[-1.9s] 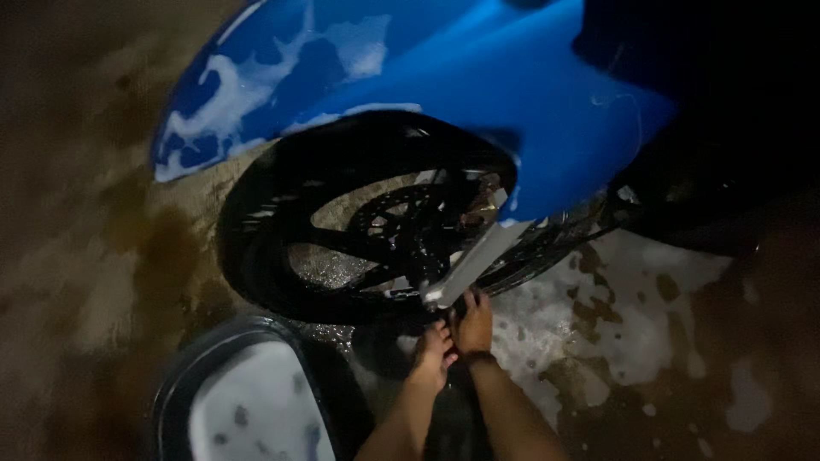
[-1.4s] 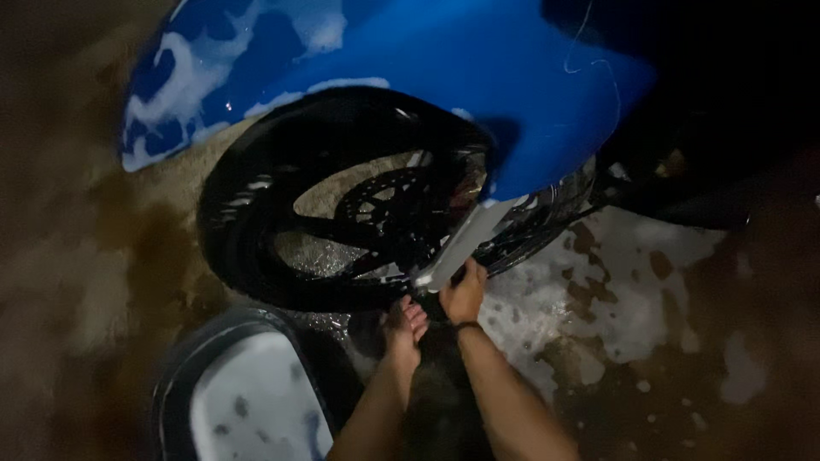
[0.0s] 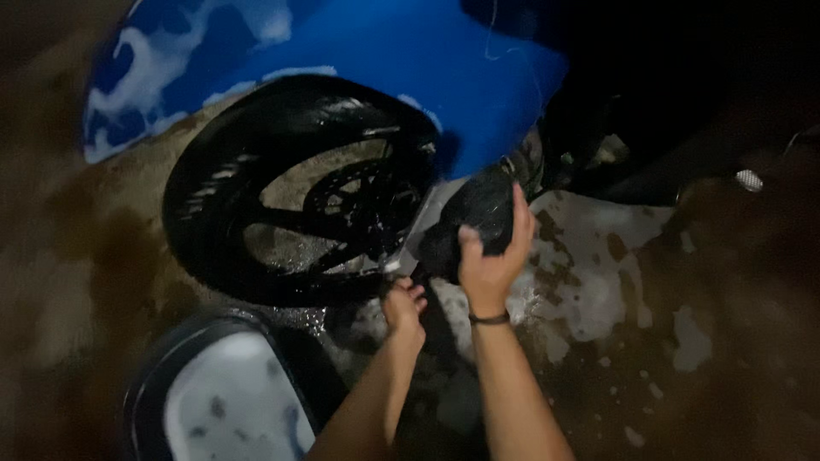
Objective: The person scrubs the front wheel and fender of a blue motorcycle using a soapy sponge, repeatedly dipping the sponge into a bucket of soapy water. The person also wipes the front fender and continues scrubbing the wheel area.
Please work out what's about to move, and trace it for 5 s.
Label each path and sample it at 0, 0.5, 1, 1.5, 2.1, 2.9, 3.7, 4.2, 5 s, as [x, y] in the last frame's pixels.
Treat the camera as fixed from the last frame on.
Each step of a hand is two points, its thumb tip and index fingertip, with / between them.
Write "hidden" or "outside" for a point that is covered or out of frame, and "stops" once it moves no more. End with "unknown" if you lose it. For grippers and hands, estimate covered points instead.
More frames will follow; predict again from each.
black sponge: [474, 220] [470, 237] [463, 243] [486, 221] [507, 256] [528, 272] [522, 260] [521, 251] [537, 214]
left hand: [400, 282]/[406, 278] [430, 271]/[401, 243] [435, 256]/[407, 227] [434, 252]/[407, 224] [440, 253]/[413, 223] [488, 268]/[467, 237] [478, 269]/[443, 244] [473, 265]/[439, 241] [472, 266]/[446, 240]
right hand: [470, 242]/[509, 216] [463, 218]/[477, 199] [448, 228]/[450, 210] [485, 230]/[457, 203] [516, 279]/[512, 257] [523, 274]/[530, 270] [515, 269]/[517, 250] [513, 268]/[517, 244] [539, 204]/[559, 195]

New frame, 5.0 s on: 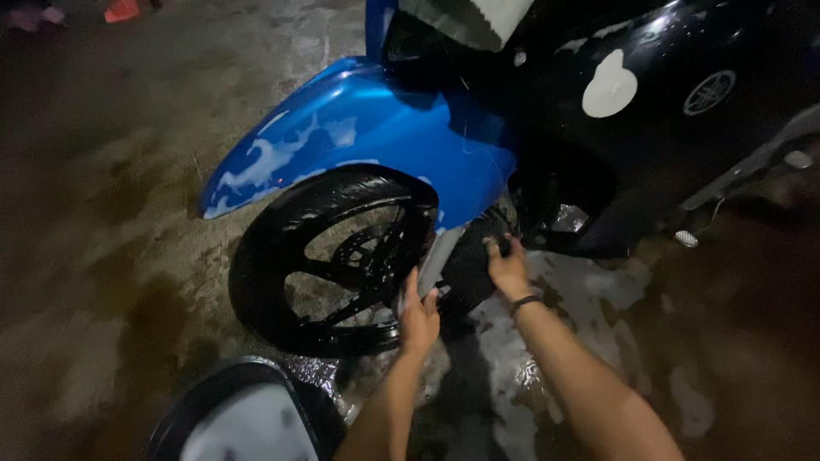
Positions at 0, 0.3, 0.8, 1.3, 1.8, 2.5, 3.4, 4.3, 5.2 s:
black sponge: [487, 246] [482, 244] [473, 252] [464, 249] [456, 279] [391, 314] [483, 346] [379, 312] [313, 356]
dark gray plastic basin: [243, 420] [243, 420] [243, 420] [243, 420] [243, 420] [243, 420] [243, 420] [243, 420] [306, 341]
left hand: [434, 290]/[412, 268] [431, 296]/[409, 273] [422, 304]/[402, 280] [416, 305]/[395, 281] [407, 305]/[410, 290] [371, 307]/[381, 295] [399, 309]/[402, 301] [374, 313]/[385, 314] [290, 288]/[285, 272]
right hand: [487, 237]/[504, 230] [474, 249]/[489, 227] [468, 256]/[481, 236] [463, 262]/[478, 247] [444, 296]/[457, 254] [386, 332]/[379, 310] [475, 318]/[482, 298] [376, 321]/[381, 293] [393, 357]/[402, 343]

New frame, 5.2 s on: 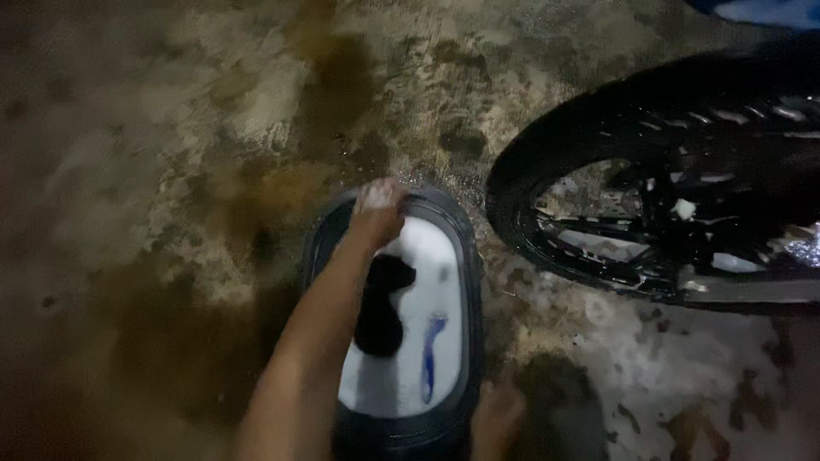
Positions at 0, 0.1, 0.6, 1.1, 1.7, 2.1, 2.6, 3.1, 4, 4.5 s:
black sponge: [382, 305] [382, 305] [375, 311] [337, 276] [368, 320] [313, 410] outside [213, 259] outside outside
dark gray plastic basin: [395, 320] [404, 320] [397, 316] [359, 282] [366, 323] [297, 440] outside [157, 257] outside outside
left hand: [399, 214]/[403, 192] [401, 211]/[410, 183] [336, 215]/[326, 193] [267, 246]/[247, 230] [276, 270]/[248, 259] [177, 408]/[153, 410] outside [59, 258]/[63, 273] outside outside
right hand: [466, 364]/[481, 350] [469, 373]/[481, 369] [483, 352]/[493, 375] [475, 266]/[513, 269] [516, 309]/[545, 311] [466, 292]/[497, 270] [387, 299]/[407, 267] [381, 120]/[415, 99] outside outside

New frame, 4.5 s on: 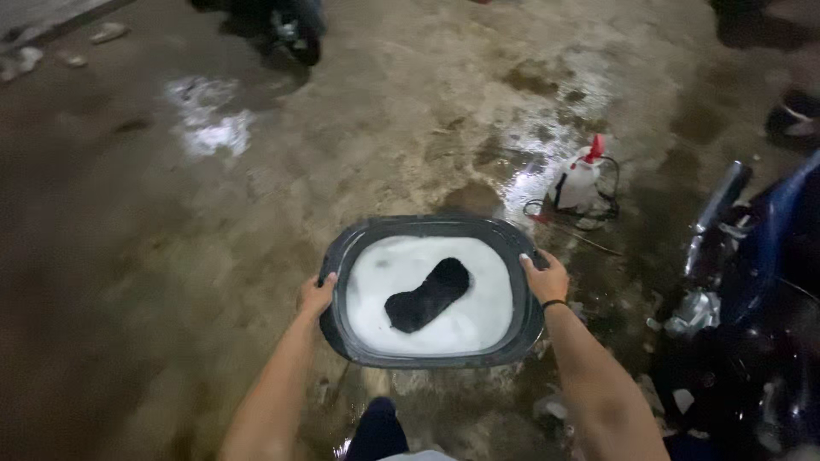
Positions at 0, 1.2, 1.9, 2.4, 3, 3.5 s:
black sponge: [428, 296] [471, 205] [483, 187] [485, 193] [474, 197] [474, 197]
dark gray plastic basin: [430, 293] [469, 185] [487, 169] [486, 175] [477, 175] [477, 175]
left hand: [332, 277]/[316, 281] [416, 180]/[407, 180] [441, 163]/[436, 164] [440, 168]/[432, 168] [466, 171]/[467, 167] [508, 173]/[517, 168]
right hand: [520, 260]/[538, 253] [547, 204]/[561, 213] [552, 192]/[563, 206] [549, 196]/[556, 210] [535, 206]/[547, 210] [544, 194]/[552, 199]

